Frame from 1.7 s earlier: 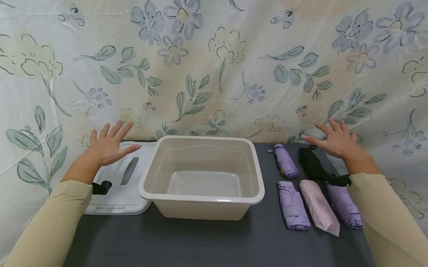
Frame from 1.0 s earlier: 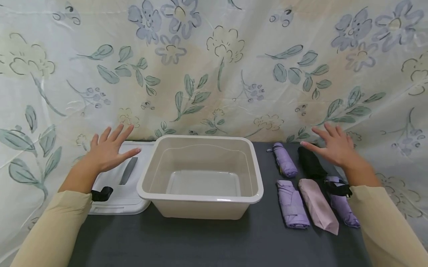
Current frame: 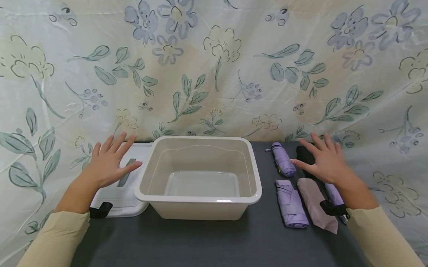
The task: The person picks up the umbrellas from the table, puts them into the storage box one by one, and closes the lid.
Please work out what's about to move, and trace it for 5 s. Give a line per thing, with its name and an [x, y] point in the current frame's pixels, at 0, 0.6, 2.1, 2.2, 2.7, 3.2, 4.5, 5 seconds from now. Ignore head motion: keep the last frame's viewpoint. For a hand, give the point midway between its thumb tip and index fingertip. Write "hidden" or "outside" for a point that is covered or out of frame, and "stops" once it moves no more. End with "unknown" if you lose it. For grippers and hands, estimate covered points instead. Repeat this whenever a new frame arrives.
left hand: [138, 149] [140, 153] [138, 154] [139, 154] [143, 156] [147, 157] stops
right hand: [300, 150] [295, 162] [290, 185] [290, 187] [288, 194] [288, 196] [283, 196] [281, 196]

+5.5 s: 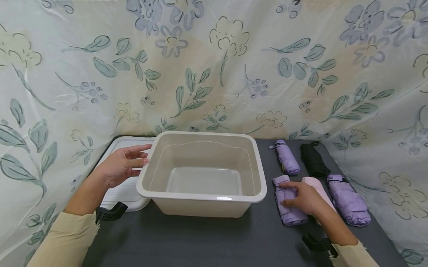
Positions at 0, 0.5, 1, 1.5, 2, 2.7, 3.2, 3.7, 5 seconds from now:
light purple folded umbrella: [289, 200] [285, 199] [284, 189] [284, 177] [279, 167] [258, 155] [235, 150] [220, 150] [193, 166]
right hand: [283, 196] [280, 193] [280, 183] [281, 172] [276, 159] [254, 146] [233, 140] [216, 142] [187, 161]

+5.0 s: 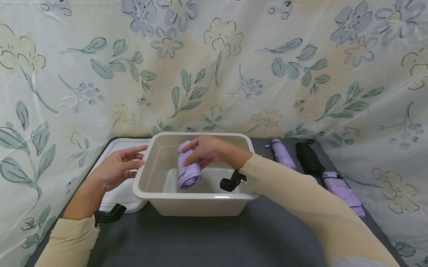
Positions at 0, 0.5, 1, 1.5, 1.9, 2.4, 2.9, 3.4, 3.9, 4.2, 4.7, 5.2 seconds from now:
light purple folded umbrella: [189, 165] [185, 171] [184, 174] [178, 180] [175, 182] stops
right hand: [183, 160] [178, 168] [178, 172] [174, 175] [172, 176] [173, 179] [177, 181] [173, 179] [170, 179] [171, 177] [184, 157] [219, 144]

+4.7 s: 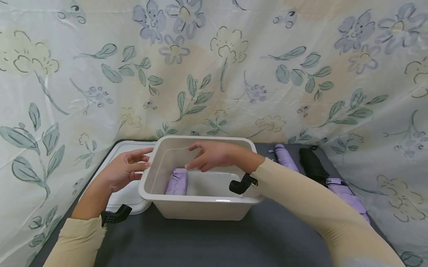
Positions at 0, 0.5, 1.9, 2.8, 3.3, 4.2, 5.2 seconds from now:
right hand: [189, 160] [224, 147] [307, 171] [317, 192] [319, 196] [309, 197] [307, 196]

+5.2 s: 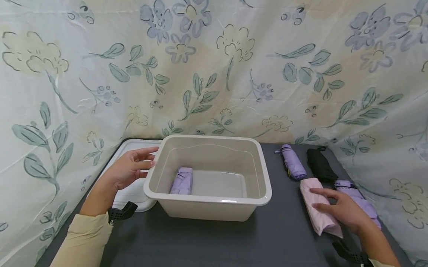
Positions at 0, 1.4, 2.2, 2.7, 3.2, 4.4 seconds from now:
pink folded umbrella: [320, 206] [300, 185] [278, 163] [262, 158] [243, 157] [213, 163]
right hand: [314, 198] [300, 174] [277, 150] [261, 145] [241, 144] [206, 154]

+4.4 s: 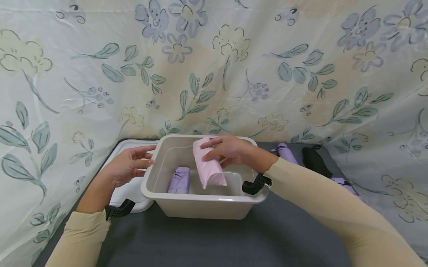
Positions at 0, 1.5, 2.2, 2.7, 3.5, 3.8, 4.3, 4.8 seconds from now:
pink folded umbrella: [209, 162] [191, 180] [188, 180] [193, 182] stops
right hand: [202, 154] [185, 175] [185, 175] [185, 176] [188, 179] [191, 173] [208, 156] [243, 140]

